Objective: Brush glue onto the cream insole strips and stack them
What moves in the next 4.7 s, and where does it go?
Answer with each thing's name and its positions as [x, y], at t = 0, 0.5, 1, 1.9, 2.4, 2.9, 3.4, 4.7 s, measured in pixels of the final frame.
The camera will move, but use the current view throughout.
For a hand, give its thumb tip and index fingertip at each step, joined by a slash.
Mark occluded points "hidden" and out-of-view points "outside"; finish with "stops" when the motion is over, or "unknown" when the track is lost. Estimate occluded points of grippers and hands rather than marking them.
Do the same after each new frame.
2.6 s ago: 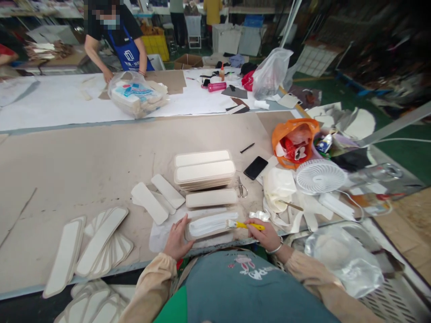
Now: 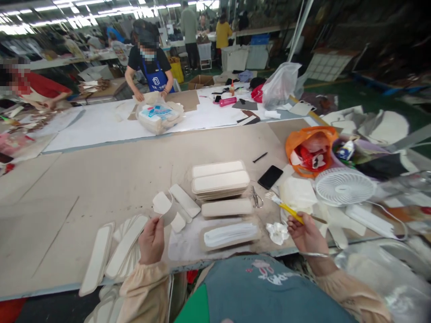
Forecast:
yellow-handled glue brush: [286, 207] [288, 221] [279, 230] [262, 220] [264, 218] [265, 217] [267, 215] [335, 173]
cream insole strip: [164, 207] [249, 246] [248, 252] [230, 234] [230, 233] [232, 234] [232, 235] [313, 219]
beige rounded backing strip: [231, 235] [231, 235] [231, 235] [231, 235] [231, 235] [231, 235] [230, 236] [305, 218]
left hand: [163, 222]/[164, 218] [220, 248]/[219, 246] [214, 249]/[210, 254] [204, 237]/[203, 243] [204, 237]/[203, 241] [206, 237]/[201, 235] [206, 237]/[201, 231] [301, 213]/[292, 212]
right hand: [303, 215]/[299, 216] [289, 229]/[288, 230] [273, 246]/[282, 241] [254, 225]/[259, 224] [255, 227]/[261, 225] [257, 228]/[262, 225] [257, 228]/[266, 225] [315, 183]/[331, 181]

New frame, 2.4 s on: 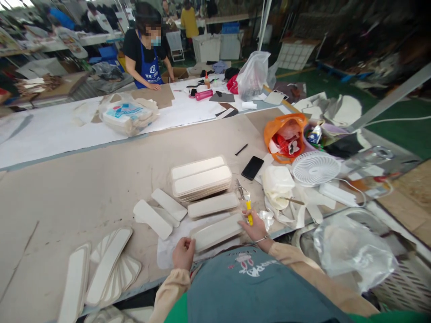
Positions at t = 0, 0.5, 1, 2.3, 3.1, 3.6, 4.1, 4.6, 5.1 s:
yellow-handled glue brush: [249, 210] [249, 209] [250, 207] [305, 160] [313, 162] [311, 168] [329, 169] [338, 167] [343, 170]
cream insole strip: [218, 231] [219, 232] [218, 233] [282, 204] [296, 210] [294, 215] [298, 209] [293, 209] [293, 211]
beige rounded backing strip: [218, 233] [218, 233] [218, 234] [282, 207] [297, 213] [295, 217] [300, 212] [295, 212] [295, 214]
left hand: [192, 240]/[191, 245] [194, 240]/[189, 239] [194, 240]/[188, 234] [278, 203]/[271, 202] [310, 216]/[300, 209] [299, 207]/[296, 207] [308, 256]/[289, 226] [292, 246]/[273, 224] [286, 245]/[269, 227]
right hand: [241, 220]/[246, 217] [243, 221]/[247, 217] [243, 222]/[250, 216] [288, 171]/[302, 167] [297, 173]/[309, 167] [294, 181]/[307, 173] [313, 180]/[326, 173] [318, 179]/[332, 175] [325, 182]/[337, 176]

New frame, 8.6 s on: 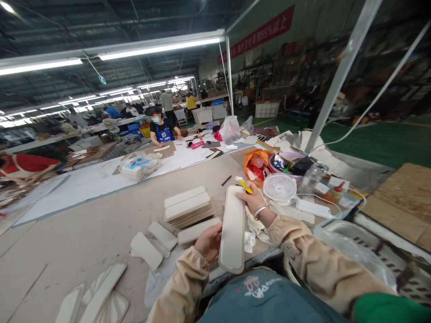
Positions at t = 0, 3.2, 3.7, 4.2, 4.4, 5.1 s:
yellow-handled glue brush: [244, 186] hidden hidden [221, 240] [210, 247] [186, 258]
cream insole strip: [233, 228] hidden outside stops
beige rounded backing strip: [233, 230] hidden outside stops

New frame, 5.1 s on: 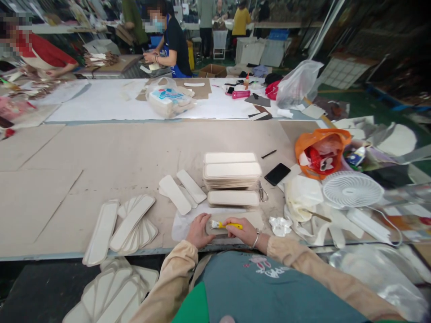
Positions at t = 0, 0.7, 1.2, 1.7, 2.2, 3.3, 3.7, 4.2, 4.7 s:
yellow-handled glue brush: [227, 225] [273, 223] [232, 229] [245, 227] [281, 228] [243, 225] [236, 223] [273, 226] [256, 230]
right hand: [228, 227]/[223, 227] [273, 223]/[268, 223] [234, 232]/[228, 232] [247, 230]/[241, 230] [281, 231]/[275, 230] [246, 226]/[241, 225] [237, 224]/[232, 223] [274, 227]/[267, 225] [258, 233]/[251, 231]

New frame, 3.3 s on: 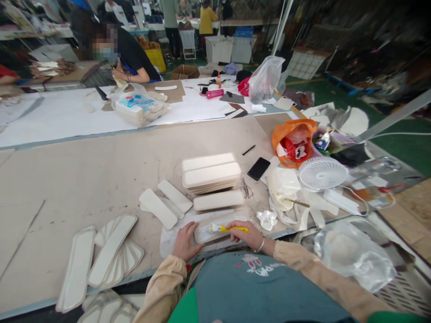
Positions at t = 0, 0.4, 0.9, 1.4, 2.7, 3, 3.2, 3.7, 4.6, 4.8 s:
yellow-handled glue brush: [229, 229] [222, 228] [258, 224] [242, 232] hidden hidden [288, 215] [271, 213] [254, 205] [253, 206]
cream insole strip: [159, 209] [159, 209] [159, 209] [159, 209] [159, 209] [154, 206] [151, 204] [232, 233] [223, 226] [223, 226]
left hand: [201, 244]/[198, 224] [201, 244]/[198, 224] [201, 244]/[198, 224] [201, 243]/[199, 224] [174, 224]/[169, 217] [165, 220]/[166, 219] [154, 219]/[157, 217] [207, 232]/[207, 234] [199, 233]/[194, 229] [199, 232]/[194, 229]
right hand: [232, 230]/[227, 229] [223, 229]/[219, 229] [259, 225]/[253, 224] [244, 234]/[238, 233] unknown

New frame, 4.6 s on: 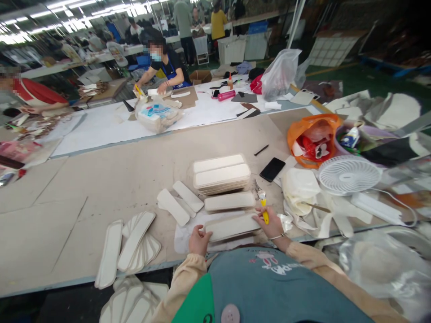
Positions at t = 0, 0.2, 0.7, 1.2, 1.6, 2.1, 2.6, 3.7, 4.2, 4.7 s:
yellow-handled glue brush: [264, 207] [263, 208] [266, 210] [264, 211] [264, 213] [293, 186] [342, 164] [370, 162] [392, 168] [374, 181]
cream insole strip: [232, 227] [232, 227] [231, 226] [230, 227] [230, 227] [261, 214] [286, 202] [310, 207] [330, 187] [308, 207]
beige rounded backing strip: [232, 229] [232, 229] [232, 229] [232, 229] [231, 228] [265, 216] [301, 208] [329, 214] [361, 195] [325, 215]
left hand: [209, 232]/[204, 228] [209, 231]/[204, 228] [209, 230]/[205, 228] [210, 230]/[205, 227] [210, 230]/[205, 222] [255, 223]/[251, 222] [290, 207]/[292, 202] [324, 235]/[316, 223] unknown
right hand: [254, 215]/[261, 214] [253, 215]/[260, 214] [256, 218]/[261, 215] [257, 220]/[261, 217] [258, 222]/[263, 219] [284, 206]/[296, 194] [323, 172]/[333, 170] [349, 169]/[363, 167] [364, 171]/[382, 172] [354, 179]/[366, 183]

